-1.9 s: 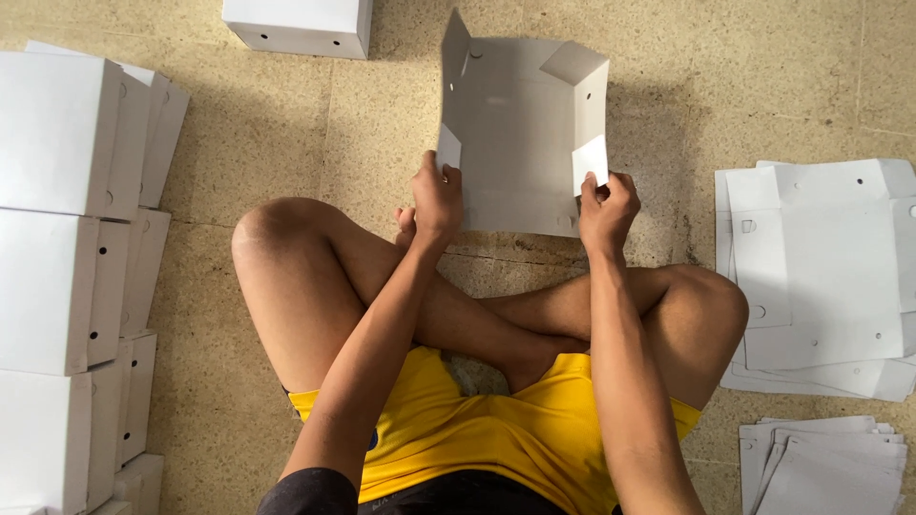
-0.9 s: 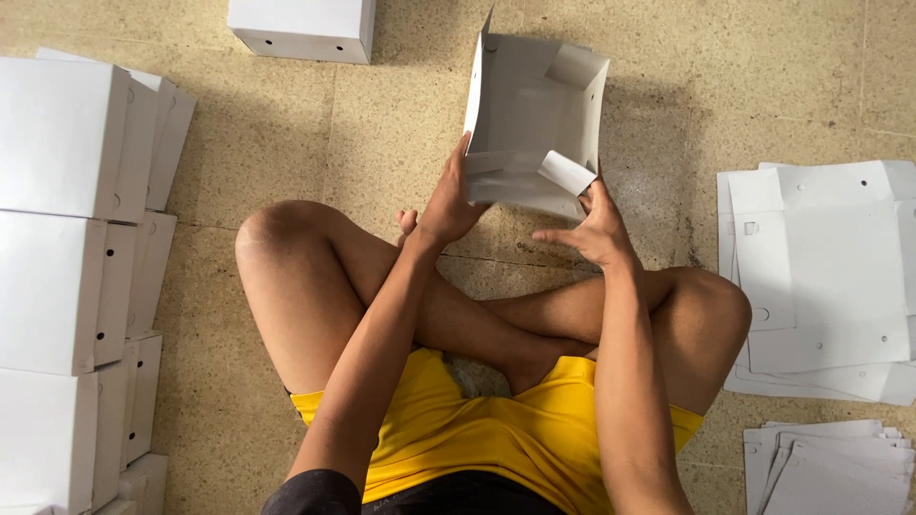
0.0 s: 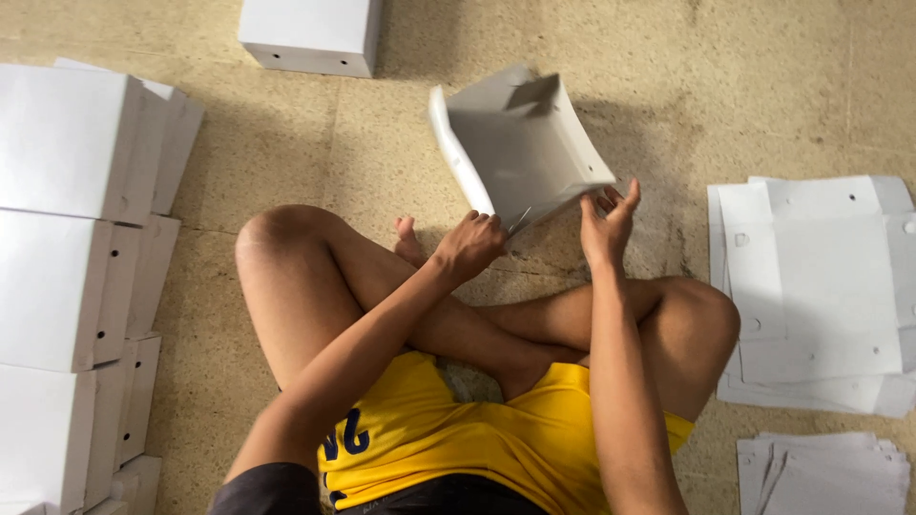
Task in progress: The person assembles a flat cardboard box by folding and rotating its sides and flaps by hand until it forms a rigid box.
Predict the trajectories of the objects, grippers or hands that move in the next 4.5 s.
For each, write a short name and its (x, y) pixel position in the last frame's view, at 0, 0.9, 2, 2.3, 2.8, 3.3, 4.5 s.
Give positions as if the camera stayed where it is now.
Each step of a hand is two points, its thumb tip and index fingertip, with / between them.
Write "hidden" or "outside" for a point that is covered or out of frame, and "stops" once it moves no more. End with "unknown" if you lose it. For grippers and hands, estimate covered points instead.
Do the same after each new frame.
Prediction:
partly folded white cardboard box with grey interior: (521, 154) (471, 150) stops
left hand: (497, 250)/(493, 244) (523, 240)/(522, 222) (512, 222)/(515, 222) stops
right hand: (584, 199)/(637, 184) (526, 221)/(529, 215) (533, 216)/(531, 228) (526, 221)/(525, 227) (534, 230)/(531, 230) (536, 232)/(534, 230) (528, 222)/(532, 227)

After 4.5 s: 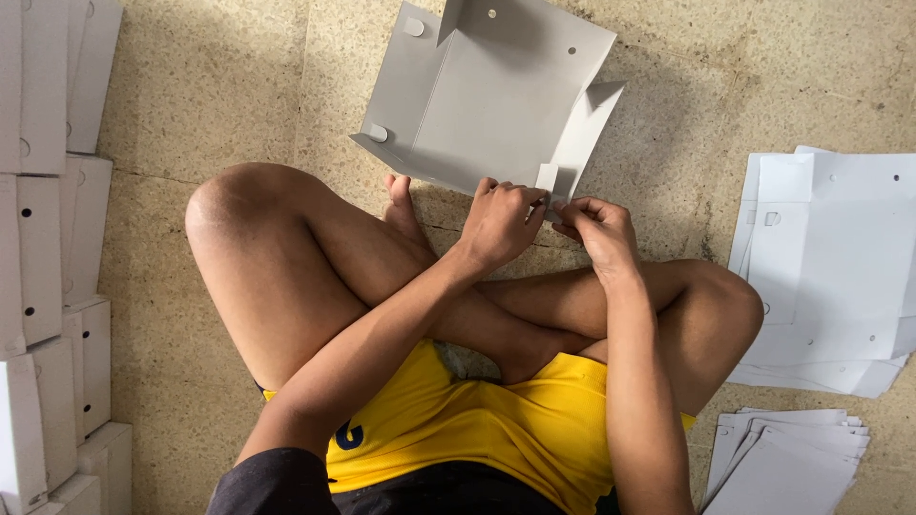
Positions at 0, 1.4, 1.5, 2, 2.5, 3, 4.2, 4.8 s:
partly folded white cardboard box with grey interior: (491, 99) (494, 102) (493, 101) (494, 101) (495, 101) (490, 100) (501, 104) (566, 87)
left hand: (537, 208)/(540, 197) (538, 218)/(540, 211) (536, 219)/(540, 211) (536, 219)/(537, 209) (539, 218)/(538, 208) (533, 212)/(538, 196) (524, 232)/(542, 217) (486, 192)/(502, 170)
right hand: (556, 204)/(560, 211) (550, 213)/(546, 215) (549, 211)/(543, 215) (545, 209)/(542, 215) (540, 211)/(544, 213) (556, 216)/(555, 209) (597, 195)/(618, 162) (607, 192)/(688, 167)

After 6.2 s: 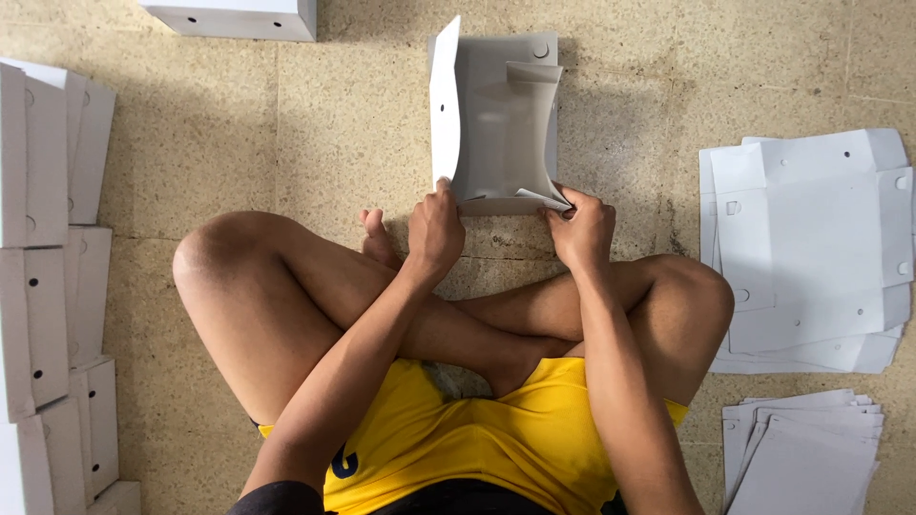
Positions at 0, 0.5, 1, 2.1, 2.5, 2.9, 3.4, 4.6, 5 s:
partly folded white cardboard box with grey interior: (498, 129) (503, 125) (492, 123) (467, 145) (453, 142) (431, 173) (434, 167) stops
left hand: (451, 212)/(442, 190) (467, 212)/(433, 179) (470, 213)/(445, 188) (515, 212)/(523, 209) (522, 198)/(532, 196) (526, 208)/(537, 191) (526, 197)/(537, 184) (520, 186)/(532, 174) (517, 181)/(529, 172)
right hand: (546, 212)/(550, 185) (535, 211)/(571, 180) (533, 204)/(554, 176) (536, 203)/(551, 181) (523, 199)/(547, 181) (537, 189)/(535, 181) (538, 176)/(541, 173) (544, 180)/(540, 186) (544, 177)/(543, 179)

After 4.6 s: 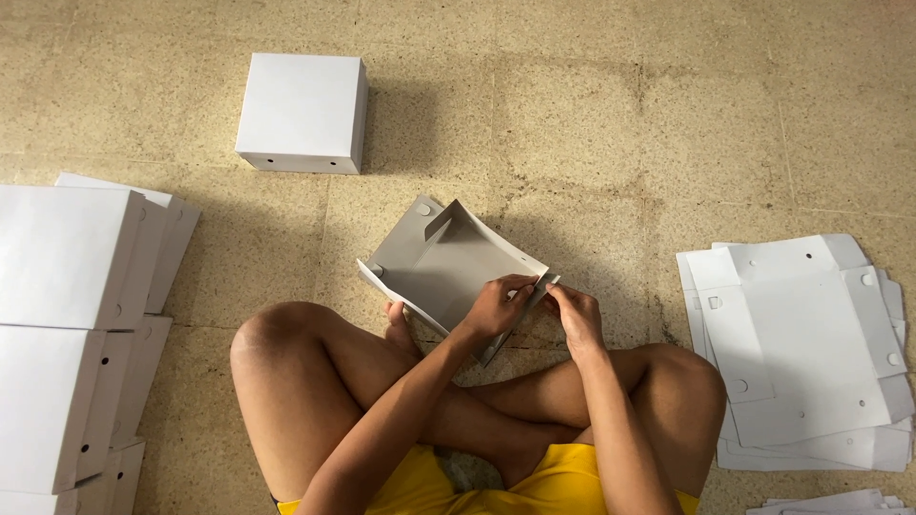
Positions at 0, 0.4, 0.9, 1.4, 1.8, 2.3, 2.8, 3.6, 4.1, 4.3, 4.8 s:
partly folded white cardboard box with grey interior: (452, 275) (451, 271) (453, 271) (445, 266) (448, 270) (447, 269) (446, 270) (444, 271) (444, 271) (445, 270) (467, 248)
left hand: (528, 288)/(538, 279) (525, 284)/(535, 277) (529, 283)/(537, 281) (526, 279)/(533, 278) (526, 279)/(533, 281) (527, 284)/(530, 283) (527, 285)/(528, 277) (524, 283)/(532, 275) (521, 288)/(530, 280) (534, 296)/(537, 282) (507, 303)/(514, 308)
right hand: (550, 284)/(547, 289) (549, 281)/(549, 284) (544, 285)/(543, 295) (539, 288)/(540, 295) (539, 285)/(540, 290) (536, 289)/(538, 293) (535, 290)/(540, 287) (534, 294)/(539, 285) (535, 295)/(539, 287) (536, 290)/(547, 276) (529, 306)/(530, 295)

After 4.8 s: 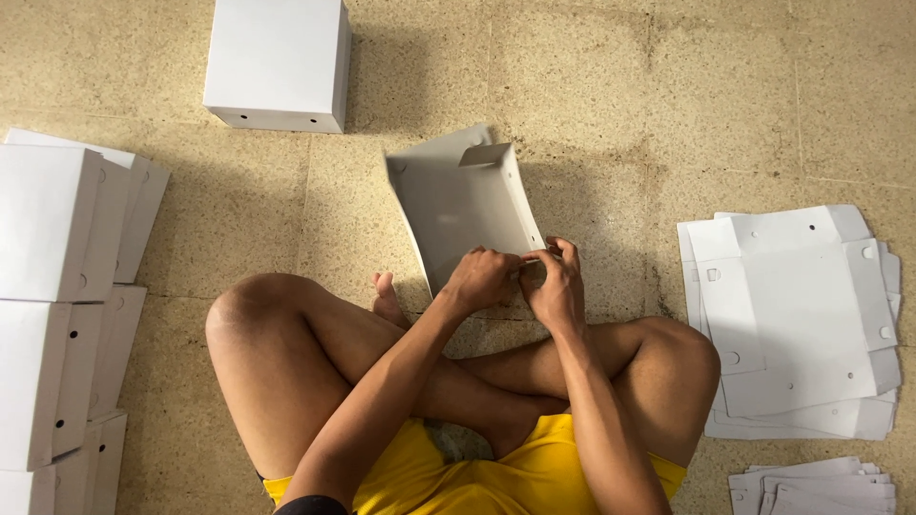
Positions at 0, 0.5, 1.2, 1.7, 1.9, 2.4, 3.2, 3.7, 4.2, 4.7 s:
partly folded white cardboard box with grey interior: (462, 212) (497, 167) (522, 195) (498, 180) (493, 177) (502, 191) (501, 192) (518, 198) (527, 202) (525, 203)
left hand: (503, 271)/(511, 276) (494, 246)/(498, 222) (476, 265)/(490, 243) (455, 250)/(472, 215) (494, 228)/(439, 193) (451, 237)/(454, 207) (446, 234)/(452, 206) (456, 233)/(452, 219) (465, 217)/(462, 207) (469, 215)/(467, 217)
right hand: (525, 273)/(527, 262) (536, 253)/(567, 222) (532, 264)/(533, 254) (545, 256)/(555, 224) (566, 253)/(598, 230) (560, 249)/(571, 244) (541, 265)/(564, 229) (542, 254)/(564, 245) (567, 243)/(571, 256) (564, 246)/(562, 268)

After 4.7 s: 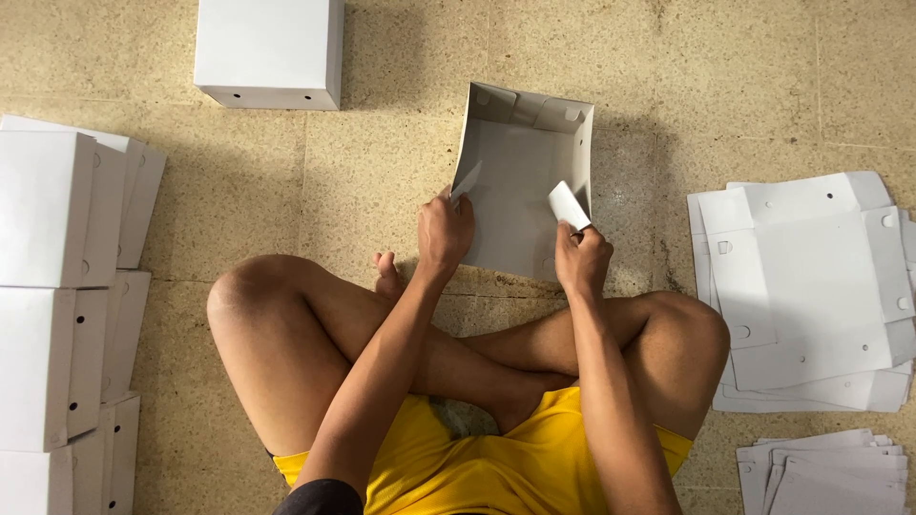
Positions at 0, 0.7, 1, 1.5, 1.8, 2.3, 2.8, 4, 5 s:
partly folded white cardboard box with grey interior: (522, 182) (521, 185) (519, 185) (519, 186) (519, 188) (520, 185) (519, 185) (518, 186) (526, 152)
left hand: (465, 196)/(464, 198) (457, 208)/(458, 202) (462, 209)/(456, 200) (459, 215)/(453, 200) (458, 215)/(452, 201) (463, 210)/(454, 197) (462, 211)/(454, 196) (457, 214)/(450, 197) (483, 241)/(458, 167)
right hand: (563, 226)/(562, 248) (569, 227)/(559, 252) (563, 227)/(556, 249) (567, 228)/(561, 250) (565, 228)/(563, 245) (563, 223)/(564, 240) (565, 223)/(562, 243) (564, 227)/(562, 240) (516, 256)/(571, 187)

